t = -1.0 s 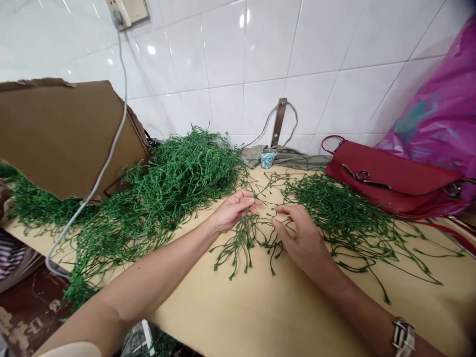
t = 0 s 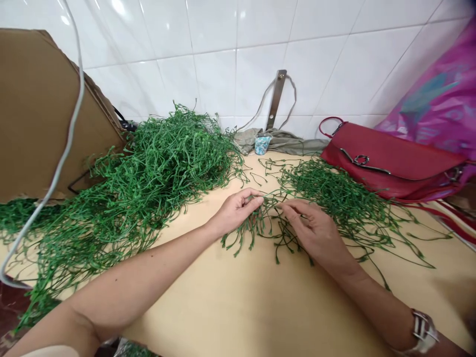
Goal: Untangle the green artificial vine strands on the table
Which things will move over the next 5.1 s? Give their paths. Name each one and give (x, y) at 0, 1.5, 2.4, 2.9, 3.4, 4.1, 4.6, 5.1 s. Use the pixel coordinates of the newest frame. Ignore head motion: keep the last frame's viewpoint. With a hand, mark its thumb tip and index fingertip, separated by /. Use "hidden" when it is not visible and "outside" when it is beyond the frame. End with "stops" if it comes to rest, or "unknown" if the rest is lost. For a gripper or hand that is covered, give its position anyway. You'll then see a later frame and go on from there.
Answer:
green artificial vine bunch: (259, 220) (276, 214) (278, 214) (270, 215) (262, 218) (265, 224) (267, 233) (268, 229)
left hand: (269, 199)/(265, 201) (285, 199)/(277, 196) (282, 203)/(279, 207) (274, 198)/(268, 205) (273, 194)/(267, 203) (279, 197)/(271, 205) (287, 210)/(276, 215) (297, 209)/(277, 214)

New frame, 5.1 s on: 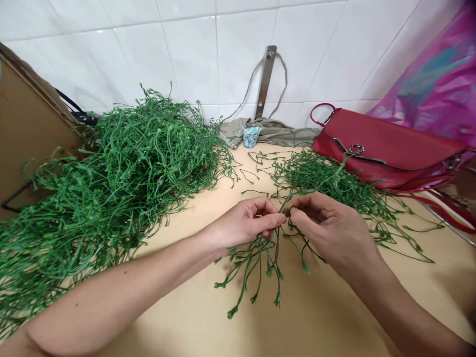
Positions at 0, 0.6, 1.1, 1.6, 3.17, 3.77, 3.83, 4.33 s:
green artificial vine bunch: (266, 243) (263, 232) (259, 245) (261, 233) (277, 225) (255, 244) (255, 244) (249, 251)
left hand: (302, 220)/(275, 224) (275, 201)/(265, 208) (284, 210)/(265, 223) (286, 201)/(267, 214) (279, 207)/(263, 208) (274, 222)/(265, 229) (275, 223)/(266, 232) (287, 225)/(256, 241)
right hand: (295, 210)/(291, 209) (324, 193)/(315, 186) (278, 211)/(272, 213) (290, 197)/(286, 208) (275, 205)/(271, 212) (276, 218)/(282, 230) (277, 217)/(282, 230) (290, 233)/(291, 260)

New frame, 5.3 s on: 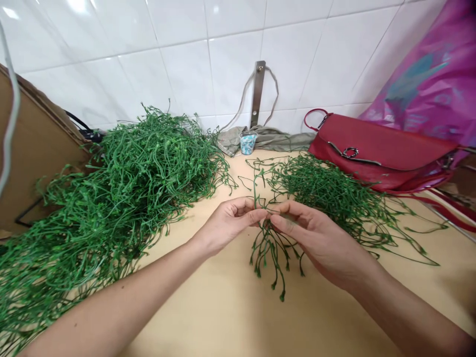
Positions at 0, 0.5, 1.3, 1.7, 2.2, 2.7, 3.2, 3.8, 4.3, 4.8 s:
green artificial vine bunch: (269, 236) (252, 226) (250, 250) (256, 232) (235, 241) (249, 224) (257, 226) (264, 232) (255, 230) (255, 205)
right hand: (268, 216)/(270, 223) (283, 198)/(273, 219) (264, 221)/(254, 232) (269, 213)/(262, 227) (291, 224)/(308, 241) (253, 227)/(245, 219) (260, 219)/(257, 217) (273, 220)/(266, 220) (290, 213)/(289, 222) (303, 192)/(299, 180)

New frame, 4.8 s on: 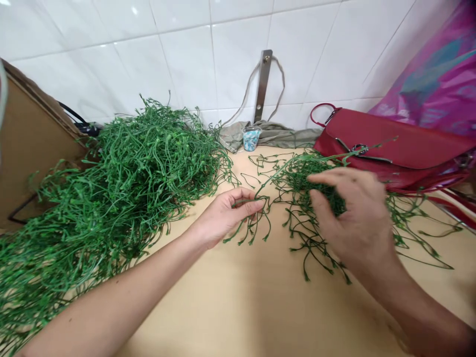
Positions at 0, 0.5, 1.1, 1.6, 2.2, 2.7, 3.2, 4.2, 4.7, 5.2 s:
green artificial vine bunch: (260, 203) (269, 217) (271, 222) (265, 213) (257, 225) (262, 219) (247, 203) (268, 219) (273, 222) (266, 224)
left hand: (269, 203)/(257, 204) (270, 223)/(269, 215) (281, 220)/(276, 213) (274, 209)/(262, 207) (272, 212)/(262, 209) (278, 220)/(267, 234) (253, 190)/(260, 203) (269, 221)/(264, 216) (276, 222)/(267, 220) (267, 221)/(262, 220)
right hand: (312, 190)/(308, 177) (274, 218)/(284, 219) (273, 217)/(278, 205) (274, 220)/(271, 203) (271, 214)/(273, 229) (274, 219)/(276, 236) (319, 183)/(306, 177) (269, 220)/(270, 219) (278, 217)/(279, 223) (274, 217)/(279, 227)

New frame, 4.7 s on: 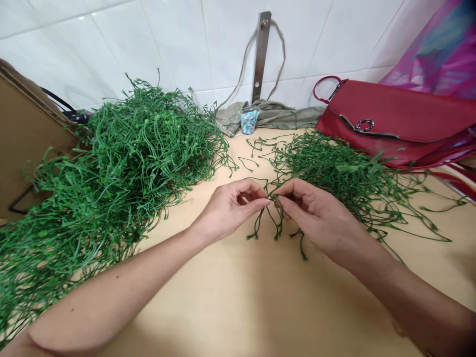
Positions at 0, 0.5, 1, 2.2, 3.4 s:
green artificial vine bunch: (269, 203) (263, 205) (273, 207) (233, 210) (247, 180)
left hand: (272, 202)/(263, 202) (264, 202)/(259, 202) (277, 215)/(265, 212) (254, 178)/(238, 185) (258, 174)/(249, 186)
right hand: (274, 197)/(275, 204) (271, 197)/(275, 207) (351, 150)/(341, 158) (248, 250)/(246, 266) (267, 207)/(263, 214)

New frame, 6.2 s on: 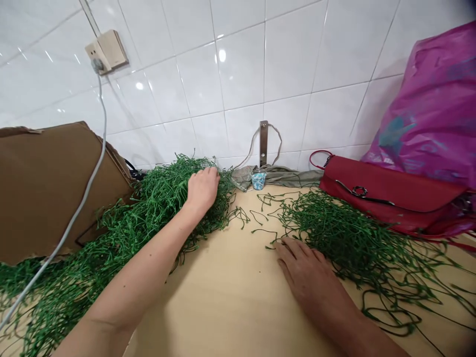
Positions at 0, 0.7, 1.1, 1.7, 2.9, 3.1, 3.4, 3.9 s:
green artificial vine bunch: hidden (245, 211) (245, 211) (249, 256) (259, 248) (259, 257) (256, 257) (253, 265)
left hand: (217, 176)/(217, 178) (349, 268)/(356, 274) (327, 286)/(319, 243) (263, 228)/(258, 230) (270, 227)/(265, 229) (274, 238)/(268, 238) (269, 239)/(266, 240) (277, 240)/(273, 248)
right hand: (286, 255)/(275, 246) (270, 257)/(262, 241) unknown

